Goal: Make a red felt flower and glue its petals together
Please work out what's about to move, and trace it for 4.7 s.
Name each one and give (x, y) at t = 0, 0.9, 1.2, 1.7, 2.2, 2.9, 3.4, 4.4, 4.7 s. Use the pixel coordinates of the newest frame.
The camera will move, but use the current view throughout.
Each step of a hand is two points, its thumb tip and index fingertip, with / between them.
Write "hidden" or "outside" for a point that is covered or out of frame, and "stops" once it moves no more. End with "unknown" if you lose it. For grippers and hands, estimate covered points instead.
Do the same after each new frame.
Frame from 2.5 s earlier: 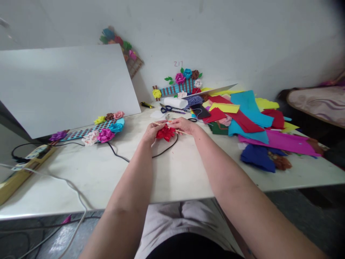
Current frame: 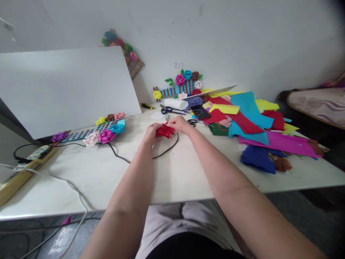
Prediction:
right hand: (167, 125)/(169, 129) (167, 124)/(170, 128) (167, 122)/(170, 127) (168, 122)/(168, 126) (168, 122)/(168, 127) (168, 121)/(165, 122) stops

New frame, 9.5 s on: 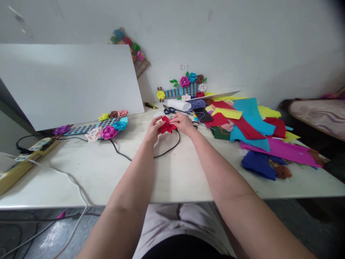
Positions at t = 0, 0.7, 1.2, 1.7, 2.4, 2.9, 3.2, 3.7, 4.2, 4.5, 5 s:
red felt flower: (167, 126) (167, 126) (164, 126) (164, 125) (163, 125) (160, 123) (158, 122) (161, 123) (162, 123) (162, 123) (150, 119)
thin wooden skewer: hidden hidden hidden hidden hidden hidden (177, 122) (184, 123) (199, 138) stops
white hot glue gun: hidden hidden hidden hidden hidden (170, 127) (170, 127) (170, 127) (170, 127) (171, 127) (179, 119)
left hand: (165, 122)/(163, 117) (166, 124)/(165, 122) (163, 125)/(162, 123) (164, 124)/(163, 122) (165, 121)/(162, 122) (160, 120)/(158, 121) (156, 119)/(155, 119) (161, 120)/(159, 120) (162, 119)/(159, 121) (162, 119)/(159, 120) (148, 116)/(146, 115)
right hand: (171, 123)/(168, 123) (172, 121)/(168, 122) (171, 122)/(167, 125) (169, 122)/(166, 122) (170, 123)/(166, 122) (172, 122)/(172, 122) (181, 123)/(181, 124) (189, 126)/(188, 127) (171, 127)/(172, 123) (175, 127)/(171, 123) (183, 127)/(180, 118)

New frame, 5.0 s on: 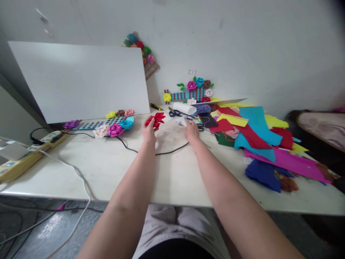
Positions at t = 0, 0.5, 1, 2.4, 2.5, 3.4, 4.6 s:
red felt flower: (156, 120) (164, 123) stops
white hot glue gun: (184, 122) (185, 111) (187, 112) (184, 122) stops
left hand: (155, 117)/(152, 116) (164, 119)/(160, 117) (167, 124)/(162, 119) stops
right hand: (187, 130)/(185, 121) (182, 122)/(184, 118) (183, 124)/(184, 123) (177, 128)/(181, 131) stops

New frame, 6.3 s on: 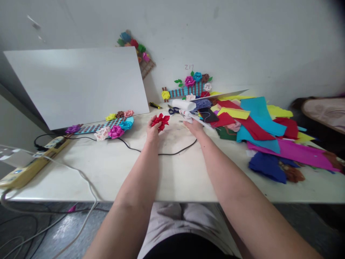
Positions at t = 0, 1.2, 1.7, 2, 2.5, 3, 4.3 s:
red felt flower: (160, 122) (167, 120) (168, 120) (169, 121) (171, 123) (171, 125) (169, 124)
white hot glue gun: (187, 116) (174, 126) (177, 127) stops
left hand: (162, 121)/(157, 116) (166, 122)/(162, 116) (169, 122)/(165, 116) (170, 122)/(165, 117) (171, 120)/(167, 119) (169, 119)/(169, 120) (165, 120)/(165, 122)
right hand: (183, 122)/(184, 121) (183, 130)/(176, 123) (180, 120)/(178, 124) unknown

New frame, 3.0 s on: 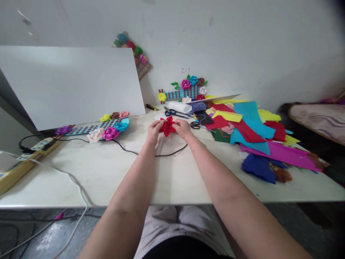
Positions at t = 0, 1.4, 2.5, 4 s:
right hand: (173, 125)/(175, 128) (172, 120)/(171, 123) (186, 133)/(190, 129) (172, 125)/(173, 127)

